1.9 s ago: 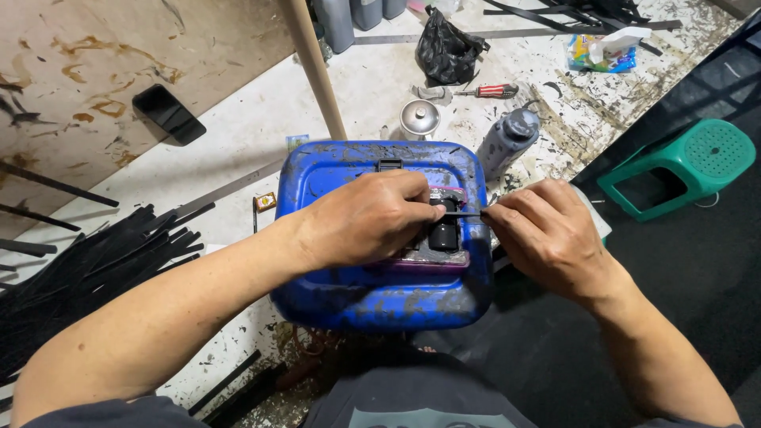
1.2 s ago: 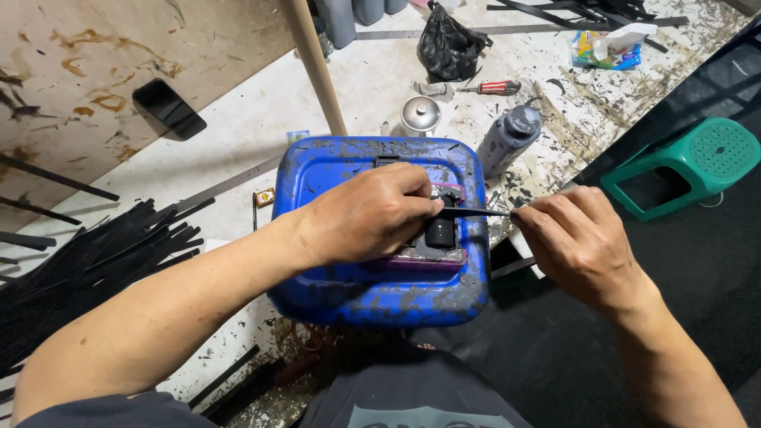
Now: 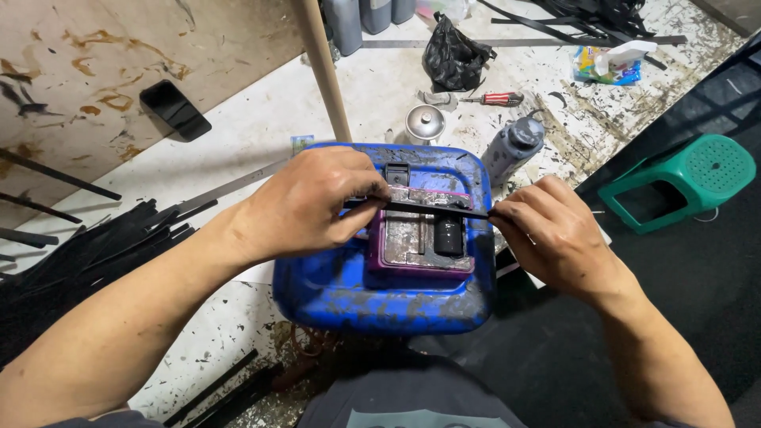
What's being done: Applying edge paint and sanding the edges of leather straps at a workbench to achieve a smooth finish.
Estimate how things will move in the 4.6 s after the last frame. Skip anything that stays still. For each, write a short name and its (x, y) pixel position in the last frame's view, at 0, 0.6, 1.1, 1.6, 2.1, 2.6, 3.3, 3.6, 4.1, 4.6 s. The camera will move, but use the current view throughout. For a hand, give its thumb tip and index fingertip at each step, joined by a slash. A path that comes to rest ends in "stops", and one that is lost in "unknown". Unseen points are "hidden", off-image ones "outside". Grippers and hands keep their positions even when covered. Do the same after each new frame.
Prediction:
black leather strap: (458, 212) (500, 217) (532, 222) (553, 229) (571, 232) (594, 247) (578, 327) outside outside outside
left hand: (381, 203)/(383, 201) (439, 209)/(416, 214) (429, 216)/(440, 220) (460, 202)/(469, 209) (472, 203)/(485, 208) (480, 207)/(513, 218) (524, 422)/(517, 422) outside outside outside
right hand: (494, 219)/(497, 210) (537, 223)/(544, 221) (564, 231)/(575, 223) (594, 237)/(601, 234) (615, 243)/(625, 239) (635, 260)/(647, 254) (627, 346)/(639, 352) outside outside outside

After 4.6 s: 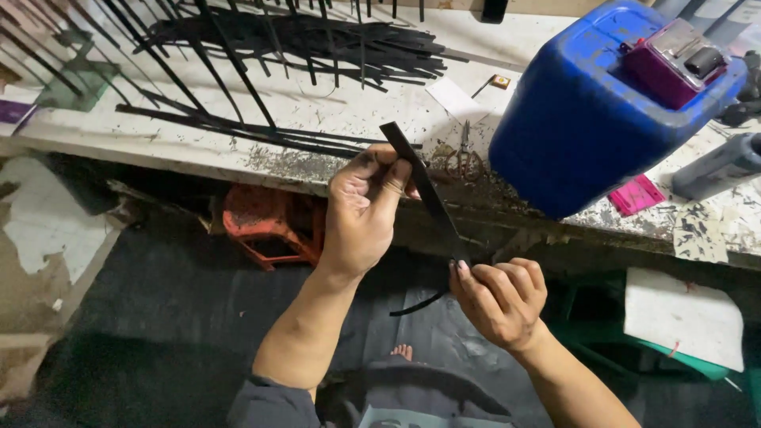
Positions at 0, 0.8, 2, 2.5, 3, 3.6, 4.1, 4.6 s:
black leather strap: (444, 224) (408, 270) (407, 241) (377, 256) (380, 257) (360, 208) (398, 188) (410, 159)
left hand: (405, 165)/(413, 175) (355, 216)/(353, 219) (369, 124)/(371, 140) (240, 108)/(240, 107) (234, 82)/(242, 92) (294, 148)/(312, 152) (389, 189)/(390, 189) (405, 151)/(410, 158)
right hand: (456, 266)/(460, 273) (424, 293)/(474, 297) (428, 290)/(413, 296) (427, 294)/(429, 305) (435, 282)/(436, 290) (414, 229)/(420, 245) (398, 201)/(402, 216) (411, 166)/(414, 187)

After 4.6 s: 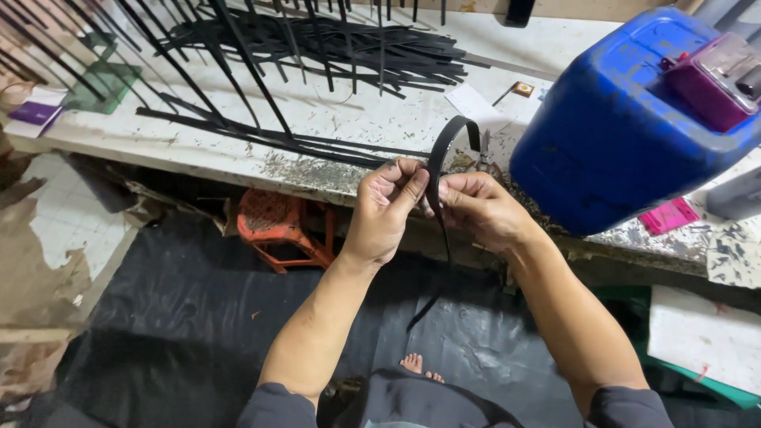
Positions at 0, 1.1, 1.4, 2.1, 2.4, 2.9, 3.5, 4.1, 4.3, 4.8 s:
black leather strap: (433, 181) (528, 116) (543, 118) (553, 112) (568, 110) (574, 107) (617, 91) (592, 101) (586, 105) (566, 115)
thin metal applicator rod: hidden hidden hidden outside outside outside (709, 121) (640, 124) (632, 123) (609, 140)
left hand: (428, 173)/(433, 180) (528, 136)/(524, 126) (555, 139)/(538, 148) (556, 129)/(553, 124) (573, 125)/(565, 119) (578, 120)/(569, 115) (609, 94)/(611, 86) (586, 108)/(589, 98) (579, 110)/(582, 102) (556, 122)/(559, 107)
right hand: (433, 187)/(436, 208) (696, 224)/(695, 251) (673, 227)/(679, 231) outside outside outside (742, 138)/(729, 132) (675, 138)/(668, 130) (667, 136)/(663, 128) (649, 149)/(645, 141)

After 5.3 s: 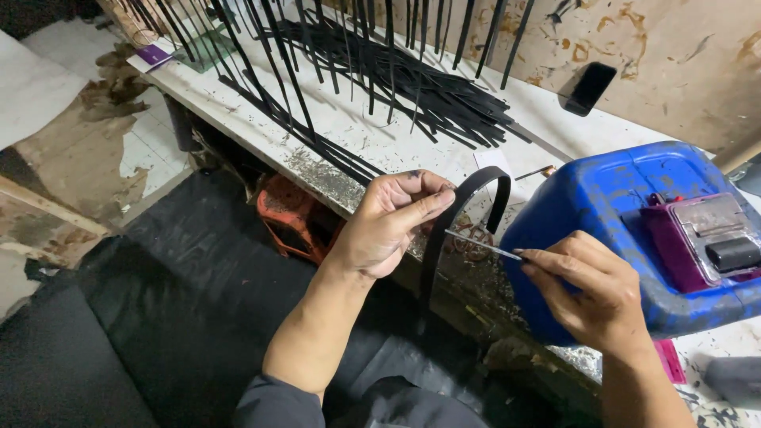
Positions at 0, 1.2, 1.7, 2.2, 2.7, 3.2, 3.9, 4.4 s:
black leather strap: (452, 208) (423, 181) (410, 142) (405, 133) (402, 127) (398, 132) (403, 134) (405, 135)
thin metal applicator rod: (493, 248) (489, 242) (487, 247) (469, 261) (452, 259) (449, 248) (449, 252) (441, 255)
left hand: (448, 201)/(455, 191) (417, 170)/(427, 159) (405, 128)/(418, 116) (403, 105)/(416, 97) (401, 96)/(412, 87) (398, 96)/(412, 81) (405, 94)/(423, 77) (404, 92)/(412, 57)
right hand: (525, 264)/(525, 256) (522, 262)/(522, 255) (514, 271)/(515, 262) (496, 278)/(494, 269) (486, 268)/(480, 255) (481, 251)/(479, 244) (480, 254)/(476, 244) (479, 254)/(469, 247)

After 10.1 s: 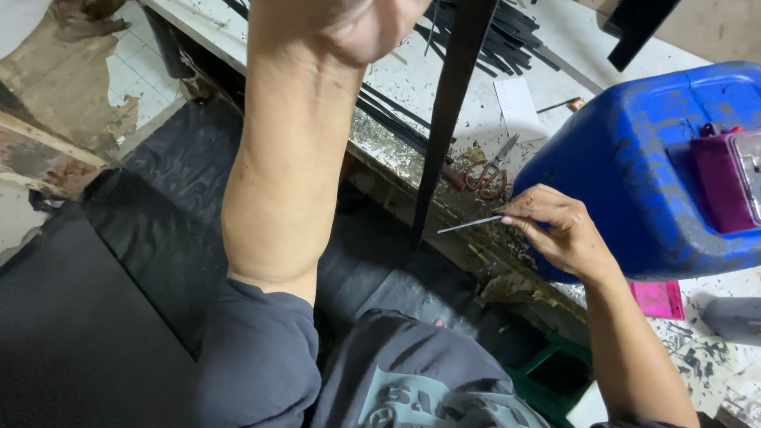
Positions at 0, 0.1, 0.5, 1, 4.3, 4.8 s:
black leather strap: hidden hidden (442, 79) (431, 70) (390, 30) (370, 38)
thin metal applicator rod: (479, 222) (480, 226) (506, 229) (554, 257) hidden hidden
right hand: (504, 217)/(497, 216) (506, 222)/(499, 221) (525, 234)/(520, 233) (572, 266)/(571, 262) outside (474, 94)/(473, 98)

